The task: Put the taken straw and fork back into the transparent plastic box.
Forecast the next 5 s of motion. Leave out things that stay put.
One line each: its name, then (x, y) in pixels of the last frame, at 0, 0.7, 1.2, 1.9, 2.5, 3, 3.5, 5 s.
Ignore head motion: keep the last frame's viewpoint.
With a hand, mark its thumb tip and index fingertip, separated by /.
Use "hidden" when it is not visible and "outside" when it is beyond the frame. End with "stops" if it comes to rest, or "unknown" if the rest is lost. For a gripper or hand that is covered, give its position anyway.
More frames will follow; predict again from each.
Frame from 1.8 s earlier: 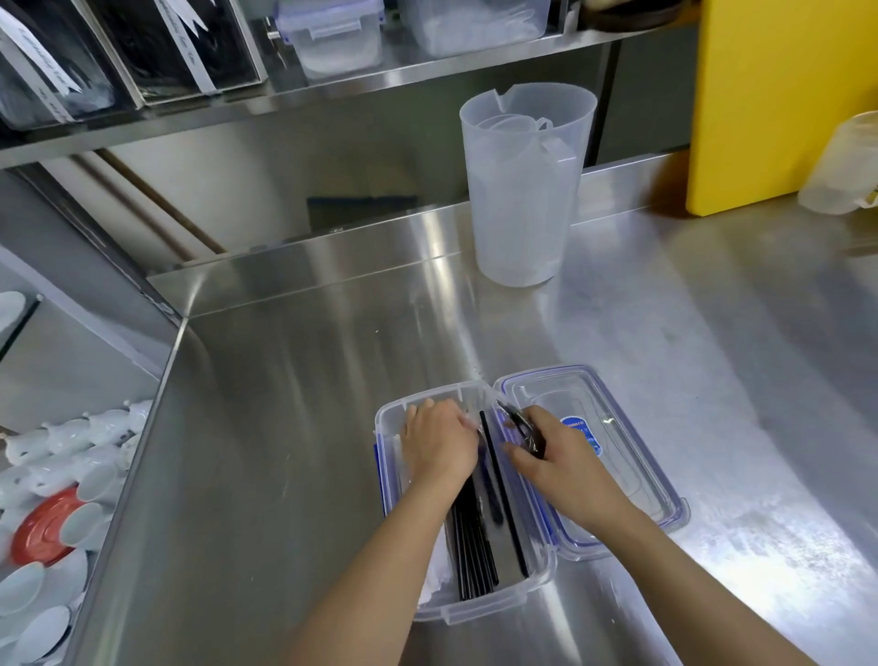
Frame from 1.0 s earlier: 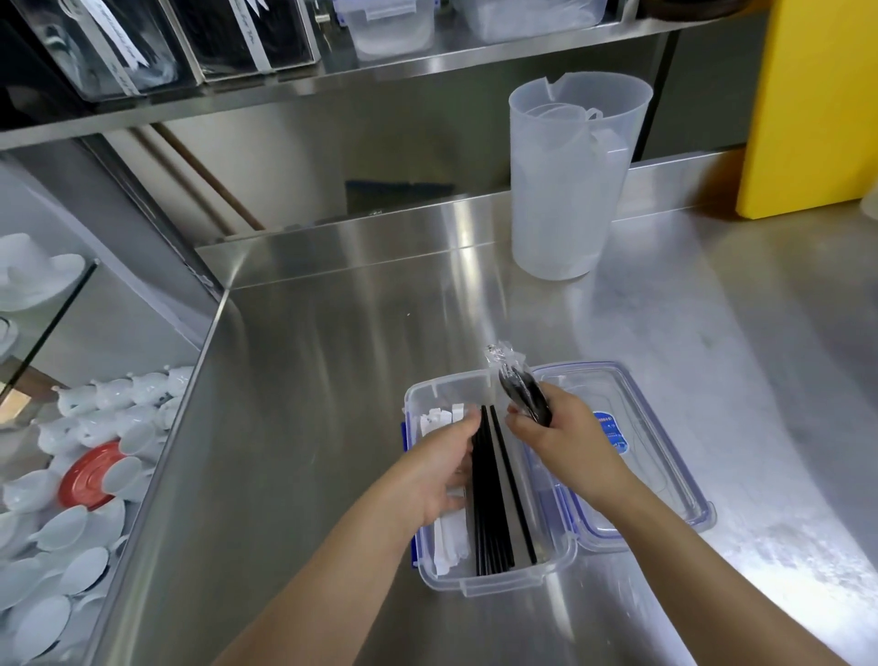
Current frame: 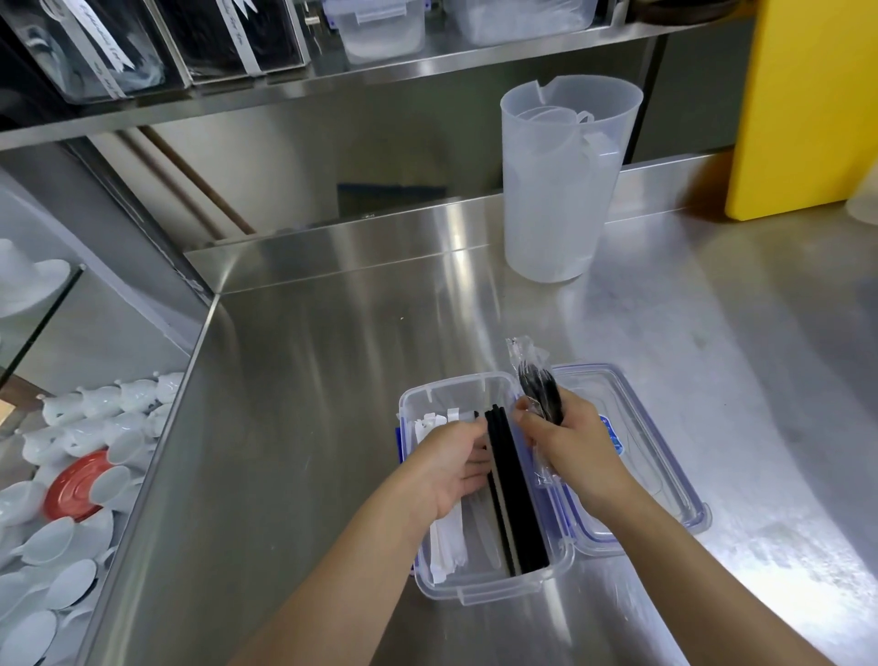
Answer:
plastic-wrapped black forks: (536, 393) (484, 420) (514, 405) (470, 428) (428, 420) (446, 407) (451, 406) (495, 467)
bunch of black straws: (516, 490) (512, 515) stops
left hand: (496, 422)/(507, 445) (476, 385)/(484, 387) (437, 385)/(453, 382) (460, 377)/(491, 387) (427, 384)/(432, 373) (448, 370)/(453, 362) (471, 402)/(466, 405) (492, 423)/(484, 448)
right hand: (518, 409)/(519, 416) (484, 391)/(460, 419) (516, 400)/(513, 406) (475, 422)/(473, 441) (466, 434)/(473, 448) (470, 439)/(482, 463) (498, 398)/(492, 410) (538, 420)/(549, 401)

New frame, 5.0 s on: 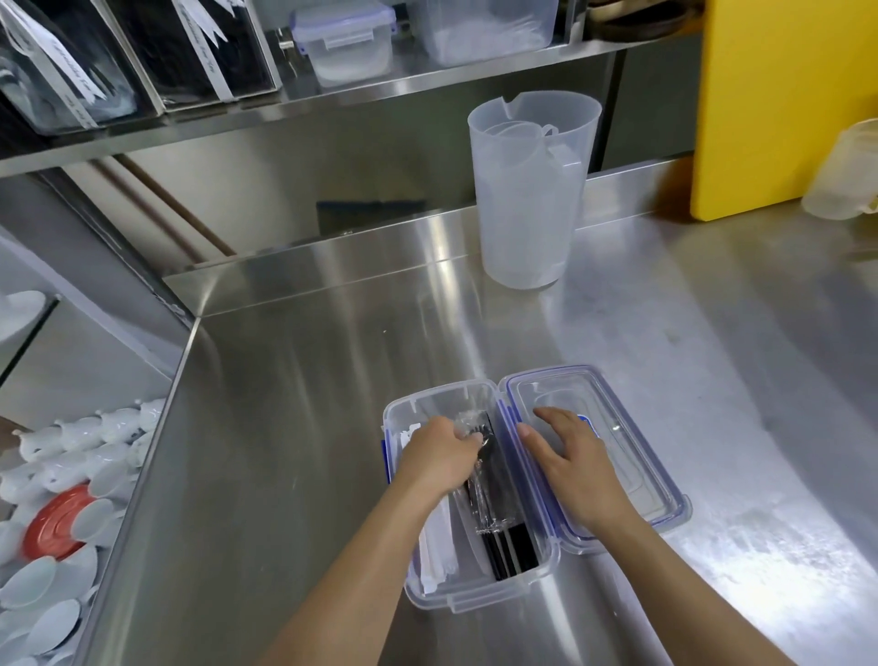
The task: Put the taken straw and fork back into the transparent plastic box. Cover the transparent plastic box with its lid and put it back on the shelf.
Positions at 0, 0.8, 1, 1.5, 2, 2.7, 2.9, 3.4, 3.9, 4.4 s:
transparent lid with blue label: (598, 453) (584, 452) (609, 411) (468, 452) (456, 482) stops
left hand: (476, 430)/(469, 455) (540, 390)/(515, 380) (554, 343)/(532, 335) (419, 362)/(425, 362) (405, 396)/(413, 394) (401, 395)/(405, 385) (403, 395)/(404, 389) (401, 394)/(366, 411) (406, 423)/(392, 436) (402, 436)/(403, 456)
right hand: (520, 424)/(530, 404) (597, 563)/(656, 441) (613, 529)/(689, 408) (465, 581)/(538, 438) (458, 616)/(518, 469) (479, 607)/(504, 486) (497, 603)/(511, 483) (496, 605)/(504, 493) (511, 505)/(511, 458) (517, 489)/(549, 463)

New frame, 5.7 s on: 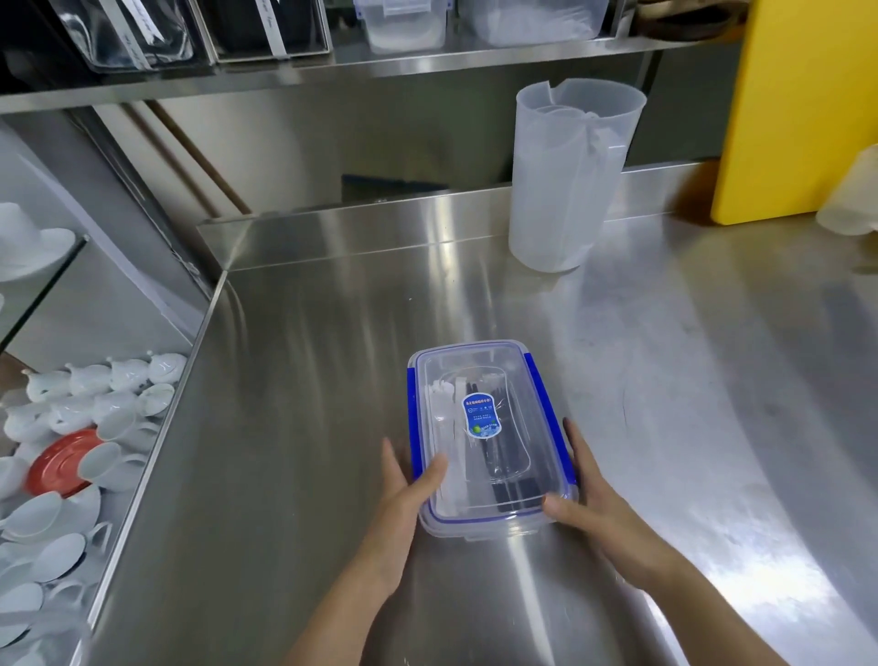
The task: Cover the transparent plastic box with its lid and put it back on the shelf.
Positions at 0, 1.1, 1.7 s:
transparent plastic box with blue clips: (488, 445) outside outside
transparent lid with blue label: (487, 431) outside outside
bunch of black straws: (512, 478) outside hidden
left hand: (461, 456)/(411, 424) outside outside
right hand: (530, 504)/(551, 413) outside outside

